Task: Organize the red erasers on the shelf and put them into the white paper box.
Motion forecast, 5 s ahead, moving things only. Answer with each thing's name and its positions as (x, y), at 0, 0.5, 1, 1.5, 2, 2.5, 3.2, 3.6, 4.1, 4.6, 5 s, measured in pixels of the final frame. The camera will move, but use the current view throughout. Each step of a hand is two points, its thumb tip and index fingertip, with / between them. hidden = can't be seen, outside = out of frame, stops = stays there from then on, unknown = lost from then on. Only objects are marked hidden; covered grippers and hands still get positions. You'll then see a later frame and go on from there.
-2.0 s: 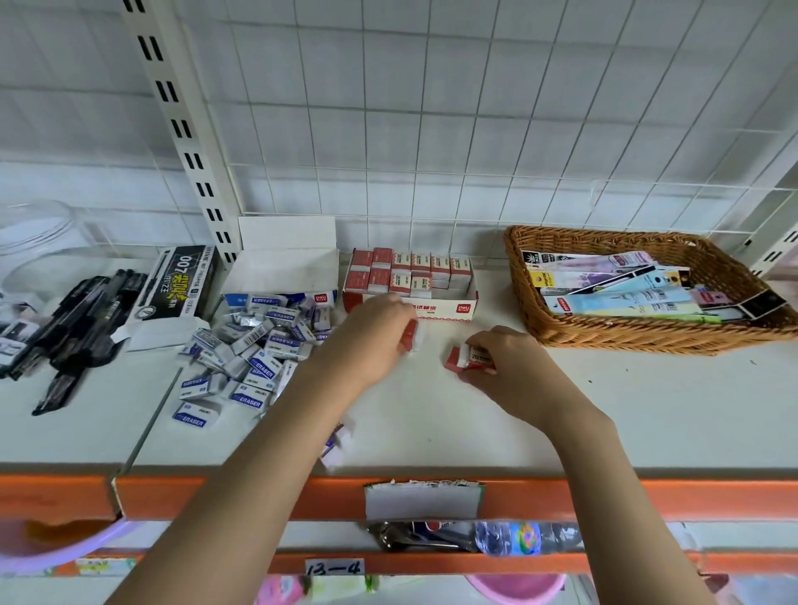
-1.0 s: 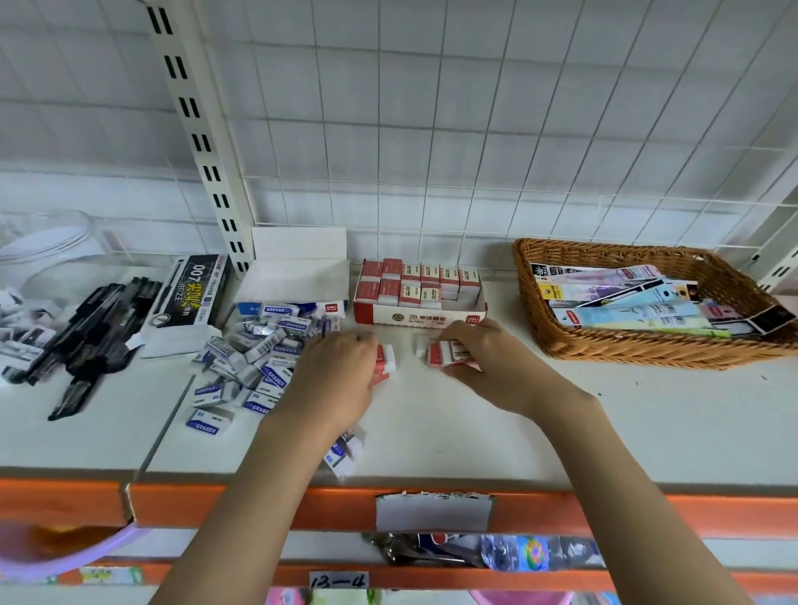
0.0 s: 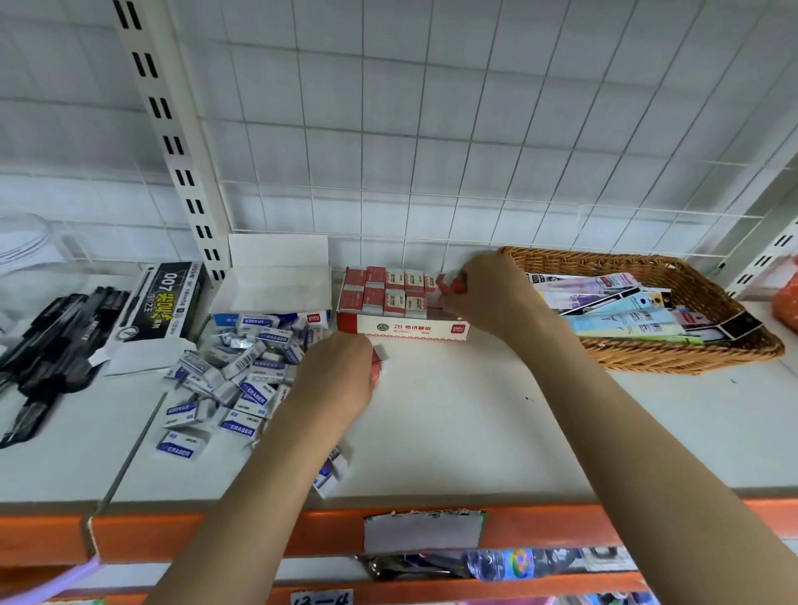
red erasers: (451, 286) (445, 309) (438, 303) (436, 304) (434, 305) (436, 304) hidden hidden hidden hidden hidden
red erasers: (378, 364) (379, 362) (380, 359) (380, 360) (381, 359) (403, 332) (437, 290) (464, 305) (458, 314) (480, 294) (474, 300)
left hand: (370, 367)/(362, 364) (362, 371)/(363, 353) (360, 367)/(371, 356) (364, 368)/(366, 354) (365, 368)/(364, 355) (374, 368)/(368, 358) (439, 301)/(420, 302) (481, 299)/(457, 289) (477, 312)/(445, 297) (487, 305)/(459, 293) (477, 310)/(450, 311)
right hand: (442, 289)/(467, 299) (435, 313)/(444, 299) (437, 311)/(442, 308) (433, 306)/(448, 306) (444, 303)/(435, 304) (436, 284)/(453, 288) (494, 340)/(481, 346) (505, 362)/(496, 353) (502, 357)/(496, 356) (494, 353)/(490, 352) (496, 355)/(490, 353)

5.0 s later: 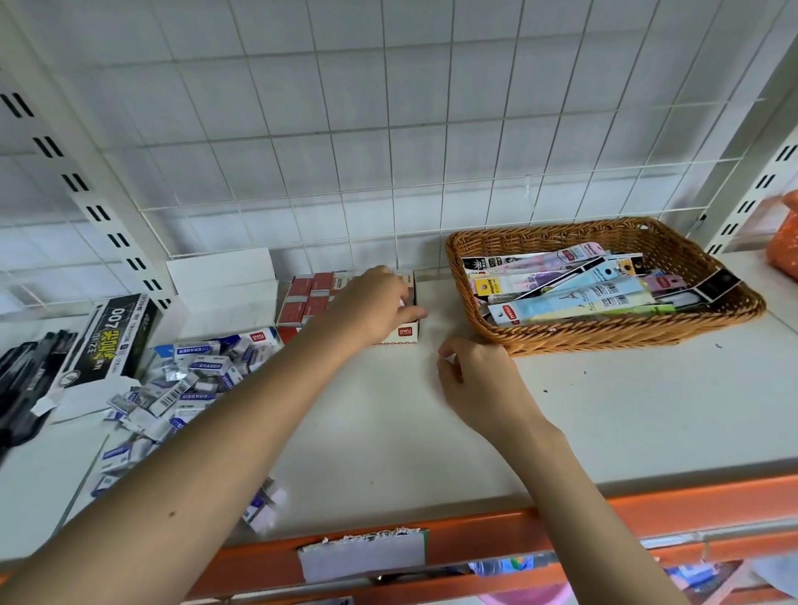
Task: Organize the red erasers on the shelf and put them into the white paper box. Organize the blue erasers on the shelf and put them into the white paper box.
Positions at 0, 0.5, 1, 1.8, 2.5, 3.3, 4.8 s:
red erasers: (411, 299) (405, 308) (407, 307) (402, 309) (374, 313) stops
blue and white erasers: hidden hidden hidden hidden hidden (170, 359) (121, 364)
blue and white erasers: hidden hidden hidden hidden (209, 407) (233, 398) (212, 355)
left hand: (425, 307)/(400, 310) (406, 281)/(409, 279) (412, 285)/(398, 290) (401, 329)/(395, 281) (82, 435)/(111, 392) (165, 361)/(179, 347) (125, 371)/(136, 338)
right hand: (447, 353)/(444, 350) (454, 371)/(451, 374) (455, 378)/(449, 379) (439, 374)/(431, 372) (197, 406)/(207, 382) (224, 404)/(237, 403) (199, 363)/(205, 341)

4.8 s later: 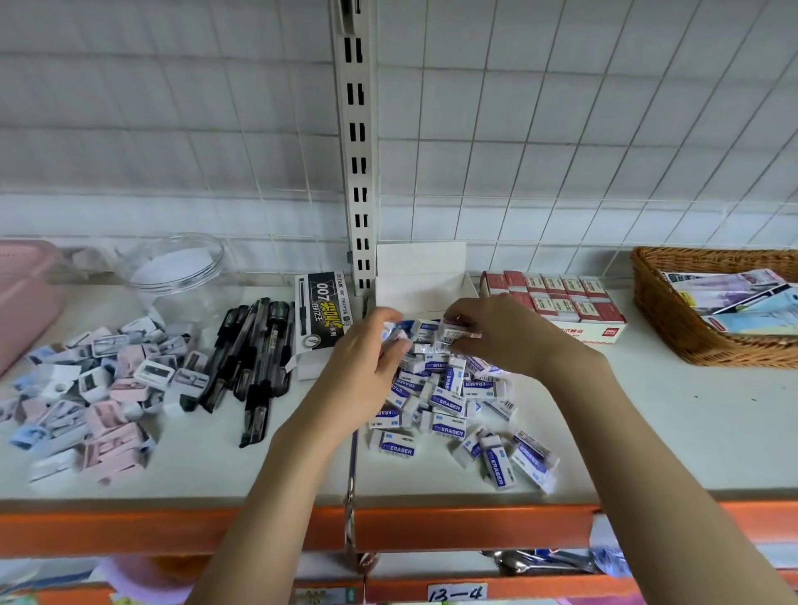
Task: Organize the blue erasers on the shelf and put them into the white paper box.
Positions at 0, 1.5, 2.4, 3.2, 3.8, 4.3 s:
blue and white erasers: (395, 332) (401, 358) (402, 334) (411, 303) (416, 285) hidden
blue and white erasers: (458, 333) (464, 337) (465, 337) (469, 332) (436, 297) (441, 314)
left hand: (408, 338)/(402, 310) (402, 366)/(423, 347) (414, 342)/(429, 315) (416, 365)/(435, 313) (405, 283)/(414, 264) (387, 282)/(400, 273)
right hand: (451, 340)/(444, 321) (456, 344)/(454, 337) (455, 342)/(446, 323) (457, 340)/(450, 325) (449, 299)/(442, 305) (455, 309)/(433, 308)

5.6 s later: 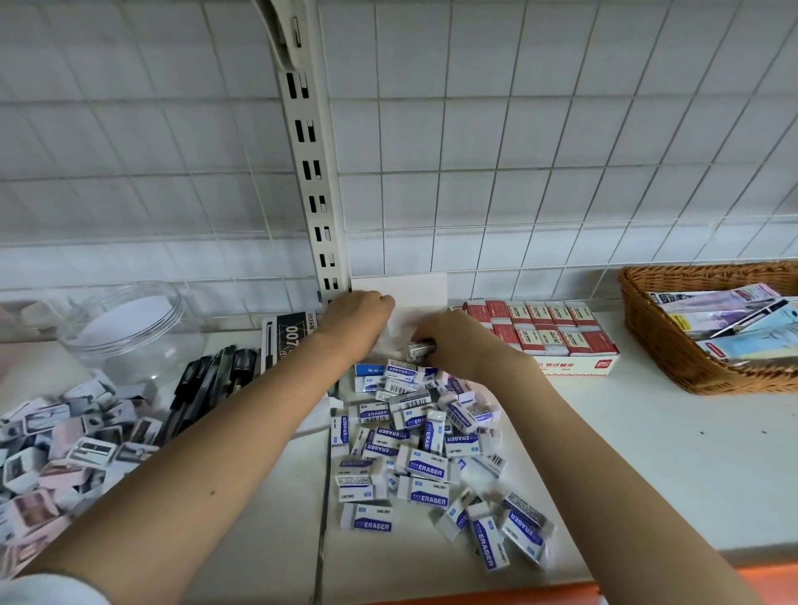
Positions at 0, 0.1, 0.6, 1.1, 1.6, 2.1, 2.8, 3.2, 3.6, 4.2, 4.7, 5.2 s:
blue and white erasers: (421, 351) (421, 350) (397, 325) (395, 324) (390, 337) (405, 324) stops
blue and white erasers: hidden hidden hidden hidden hidden hidden hidden hidden hidden (371, 459) (351, 476) (387, 444)
blue and white erasers: hidden hidden hidden hidden hidden hidden hidden hidden hidden (473, 434) (466, 440) (493, 432)
left hand: (365, 320)/(379, 314) (364, 325)/(378, 319) (362, 343)/(358, 336) (360, 341)/(362, 347) (359, 341)/(362, 347) (357, 341)/(360, 345) (362, 345)/(361, 354) (355, 346)/(354, 329) (356, 416)/(340, 398) (367, 456)/(390, 428) (358, 494)/(374, 450) (400, 452)/(414, 395)
right hand: (435, 350)/(419, 357) (433, 350)/(418, 354) (410, 324)/(403, 300) (415, 319)/(410, 304) (401, 322)/(392, 312) (427, 316)/(429, 318) (419, 321)/(415, 310) (398, 332)/(396, 326) (396, 368)/(398, 356) (463, 448)/(453, 424) (458, 443)/(449, 418) (487, 437)/(480, 415)

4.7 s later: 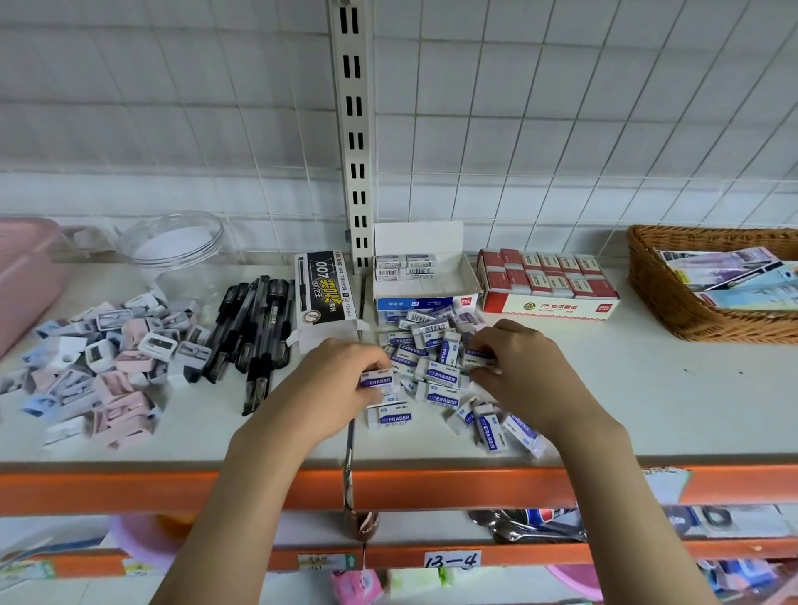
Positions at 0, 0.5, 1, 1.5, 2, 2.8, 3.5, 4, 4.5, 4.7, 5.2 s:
blue and white erasers: (378, 379) (413, 349) (448, 344) (437, 357) (427, 345) (417, 285) (412, 294) (412, 296) (400, 282) (403, 281) (398, 275)
blue and white erasers: (478, 358) (502, 352) (503, 365) (514, 361) (510, 356) (443, 267) stops
left hand: (383, 392)/(397, 361) (423, 355)/(437, 311) (431, 362)/(456, 345) (435, 368)/(436, 349) (431, 353)/(435, 334) (406, 291)/(414, 280) (411, 303)/(417, 281) (410, 302)/(418, 278) (384, 279)/(392, 268) (383, 272)/(394, 271) (375, 268)/(394, 258)
right hand: (471, 359)/(464, 340) (496, 354)/(491, 337) (498, 367)/(487, 354) (504, 366)/(498, 346) (498, 362)/(495, 349) (456, 254)/(446, 248) (455, 268)/(449, 224) (450, 273)/(454, 225) (449, 280)/(454, 225) (471, 262)/(464, 230) (457, 274)/(445, 271)

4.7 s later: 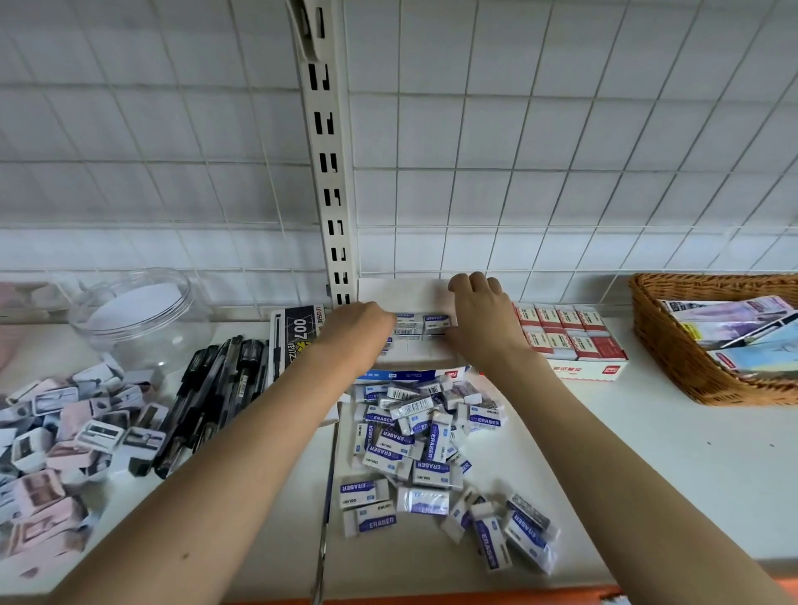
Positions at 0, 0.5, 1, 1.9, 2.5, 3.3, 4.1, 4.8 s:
blue and white erasers: hidden hidden hidden (413, 409) (418, 405) (418, 387) (389, 400) (389, 395)
blue and white erasers: hidden hidden hidden hidden (467, 405) (462, 404) (472, 406) (511, 402)
left hand: (365, 332)/(378, 329) (357, 327)/(377, 316) (364, 331)/(366, 325) (356, 336)/(367, 329) (419, 413)/(423, 379) (400, 393)/(425, 359) (388, 412)/(388, 375) (382, 411)/(383, 385)
right hand: (462, 318)/(454, 282) (447, 332)/(435, 327) (450, 337)/(436, 336) (450, 337)/(437, 339) (479, 404)/(451, 400) (460, 399)/(449, 383) (470, 411)/(464, 404) (503, 409)/(500, 391)

